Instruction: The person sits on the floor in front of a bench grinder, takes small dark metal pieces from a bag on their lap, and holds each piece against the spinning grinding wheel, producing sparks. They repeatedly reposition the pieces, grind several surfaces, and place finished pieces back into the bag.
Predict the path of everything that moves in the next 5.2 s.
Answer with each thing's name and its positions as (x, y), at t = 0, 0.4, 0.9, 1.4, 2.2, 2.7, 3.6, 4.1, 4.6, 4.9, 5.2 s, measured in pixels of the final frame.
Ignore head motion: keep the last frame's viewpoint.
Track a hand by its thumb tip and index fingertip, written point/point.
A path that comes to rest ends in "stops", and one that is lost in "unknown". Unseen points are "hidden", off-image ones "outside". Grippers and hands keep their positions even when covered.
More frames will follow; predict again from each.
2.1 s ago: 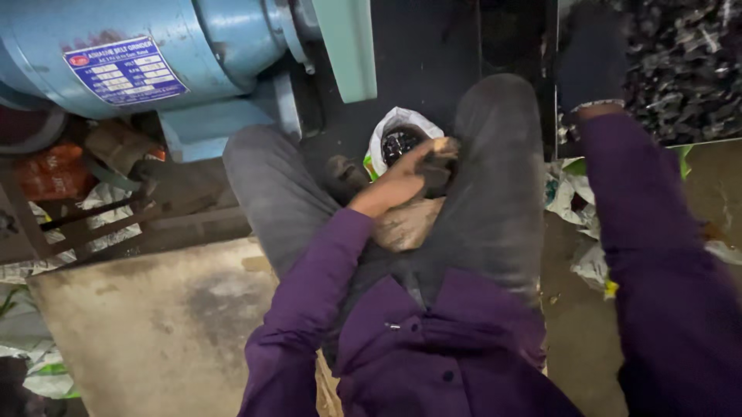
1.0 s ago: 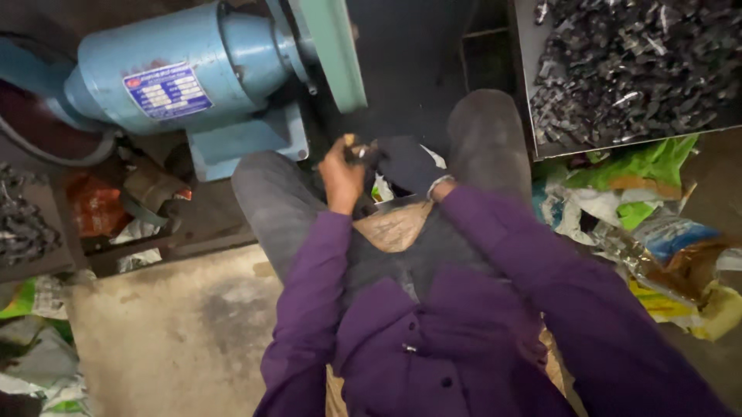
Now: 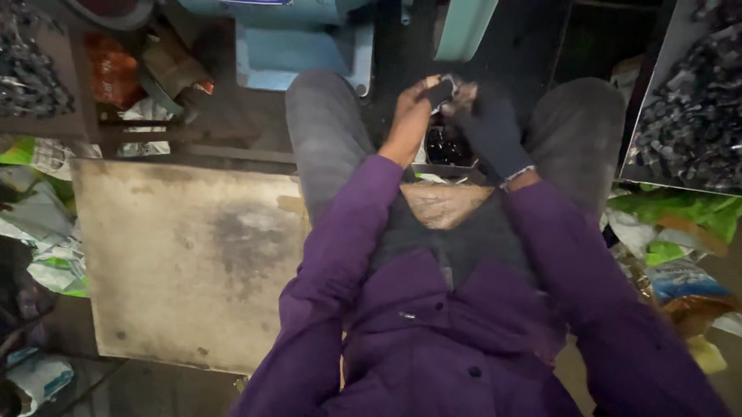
small dark metal piece: hidden hidden hidden hidden hidden hidden (423, 108) (446, 78) (446, 90) (447, 79) (454, 101)
left hand: (439, 94)/(450, 80) (436, 84)/(458, 78) (428, 93)/(440, 78) (444, 106)/(447, 79) (434, 100)/(445, 85) (447, 184)/(465, 159) (422, 120)/(418, 92) (429, 104)/(440, 90) (433, 105)/(443, 84) (431, 98)/(446, 77) (441, 120)/(452, 93)
right hand: (448, 107)/(458, 107) (461, 71)/(451, 82) (465, 84)/(456, 95) (446, 115)/(442, 111) (469, 85)/(465, 81) (672, 34)/(696, 27) (440, 127)/(440, 118) (451, 88)/(447, 94) (452, 109)/(450, 104) (457, 81)/(454, 90) (457, 120)/(443, 109)

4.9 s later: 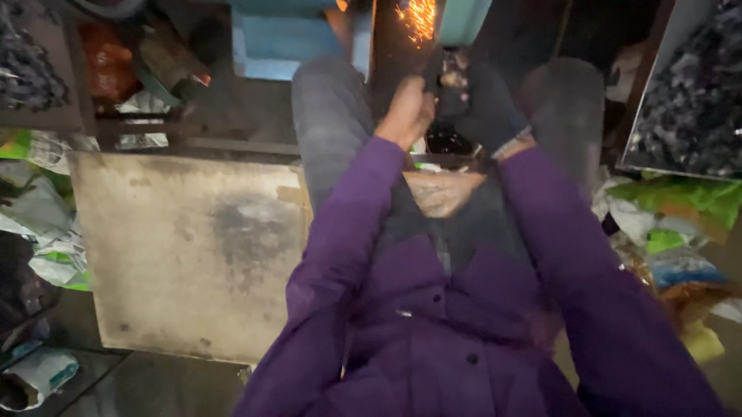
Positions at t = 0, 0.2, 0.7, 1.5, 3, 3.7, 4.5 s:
small dark metal piece: (450, 59) (456, 82) (468, 103) hidden hidden hidden hidden
small dark metal piece: hidden hidden hidden hidden (453, 66) (450, 61) (468, 53)
left hand: (433, 79)/(449, 58) (444, 102)/(454, 74) (446, 126)/(459, 89) (465, 135)/(484, 116) (431, 98)/(441, 75) (439, 70)/(461, 63) (450, 102)/(461, 60)
right hand: (460, 61)/(457, 70) (460, 101)/(446, 91) (475, 119)/(477, 99) (674, 22)/(695, 0) (455, 75)/(446, 79) (462, 60)/(458, 73) (484, 56)/(470, 66)

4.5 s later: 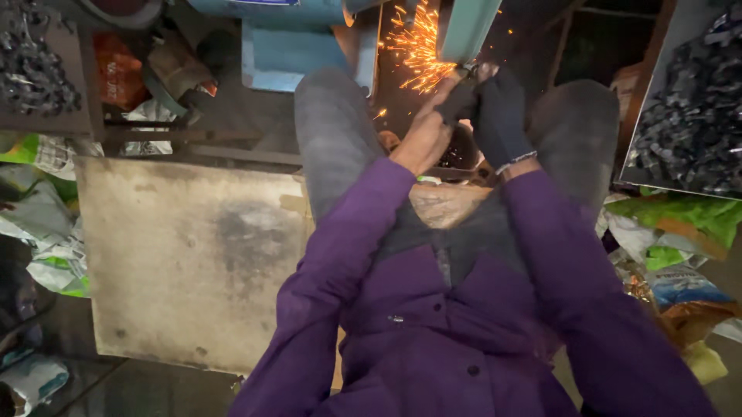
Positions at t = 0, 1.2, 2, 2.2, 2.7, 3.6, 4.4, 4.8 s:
small dark metal piece: hidden hidden hidden (453, 105) (454, 77) (451, 75) (471, 69) (454, 79)
left hand: (450, 117)/(461, 76) (446, 118)/(458, 81) (448, 119)/(461, 107) (426, 111)/(431, 87) (439, 94)/(446, 94) (435, 94)/(452, 75) (452, 99)/(462, 73) (439, 100)/(447, 82)
right hand: (483, 73)/(470, 82) (496, 62)/(484, 68) (531, 86)/(545, 70) (460, 115)/(461, 103) (460, 87)/(453, 91) (460, 76)/(457, 85) (489, 72)/(477, 80) (448, 103)/(443, 107)

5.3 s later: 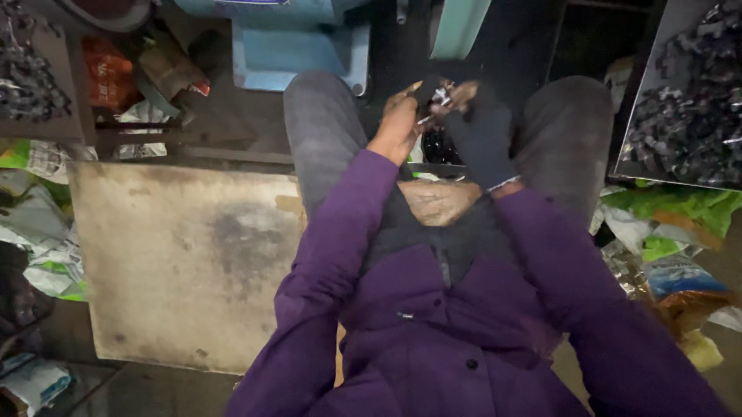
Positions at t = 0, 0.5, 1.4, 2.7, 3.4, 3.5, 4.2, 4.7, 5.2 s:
small dark metal piece: (439, 97) (493, 87) hidden hidden hidden hidden hidden hidden hidden
small dark metal piece: hidden hidden hidden (443, 74) (461, 63) (458, 67) (439, 101) (477, 74) hidden
left hand: (426, 93)/(439, 80) (462, 135)/(479, 120) (429, 108)/(433, 85) (429, 94)/(443, 68) (451, 99)/(458, 69) (441, 94)/(451, 69) (431, 87)/(444, 85) (446, 106)/(457, 84) (450, 151)/(461, 129)
right hand: (441, 109)/(454, 97) (541, 70)/(542, 66) (441, 119)/(434, 120) (453, 79)/(446, 88) (473, 67)/(462, 70) (470, 74)/(459, 79) (432, 111)/(439, 111) (494, 57)/(483, 59) (668, 34)/(672, 27)

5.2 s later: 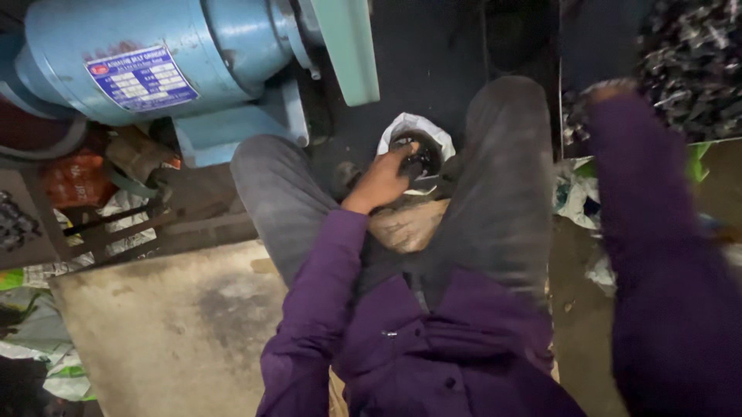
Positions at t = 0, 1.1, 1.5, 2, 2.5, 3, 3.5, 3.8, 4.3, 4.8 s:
small dark metal piece: hidden (385, 107) (377, 105) (378, 113) (392, 92) (377, 102) (388, 110) (419, 100) hidden hidden
left hand: (409, 168)/(413, 144) (376, 137)/(376, 110) (368, 117)/(384, 103) (373, 133)/(375, 110) (386, 121)/(388, 96) (373, 117)/(381, 111) (376, 125)/(380, 97) (401, 143)/(417, 126) (416, 178)/(435, 144) (369, 147)/(366, 108)
right hand: (572, 13)/(575, 6) (379, 125)/(372, 124) (389, 112)/(379, 124) (388, 142)/(386, 121) (405, 98)/(396, 107) (376, 124)/(371, 128) (399, 98)/(393, 96) (435, 91)/(430, 95) (580, 35)/(579, 22) (388, 141)/(385, 148)

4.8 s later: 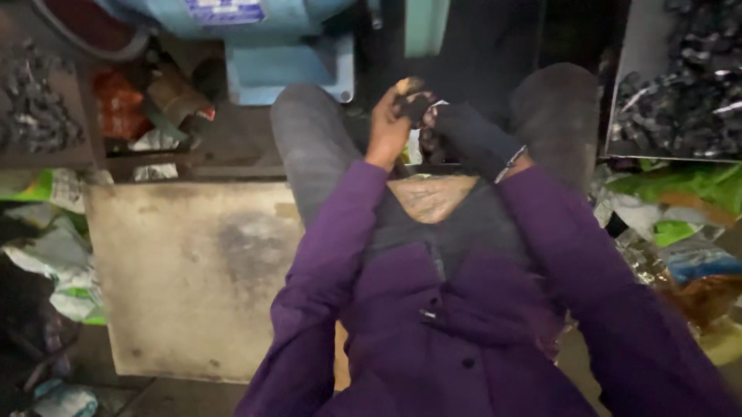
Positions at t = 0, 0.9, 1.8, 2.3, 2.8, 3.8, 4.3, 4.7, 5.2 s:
small dark metal piece: (420, 102) (431, 88) (443, 63) (434, 71) (425, 100) hidden hidden hidden hidden
small dark metal piece: hidden hidden hidden hidden hidden hidden (422, 102) (423, 91) (435, 80)
left hand: (411, 118)/(416, 77) (417, 99)/(436, 78) (430, 106)/(438, 74) (424, 96)/(433, 83) (415, 92)/(428, 83) (432, 163)/(445, 135) (411, 107)/(415, 90) (407, 110)/(410, 82) (420, 107)/(423, 84)
right hand: (433, 113)/(427, 120) (442, 94)/(431, 101) (446, 72)/(439, 71) (429, 102)/(424, 109) (428, 116)/(435, 104) (682, 25)/(683, 16) (435, 111)/(437, 80) (430, 103)/(422, 113) (433, 94)/(427, 88)

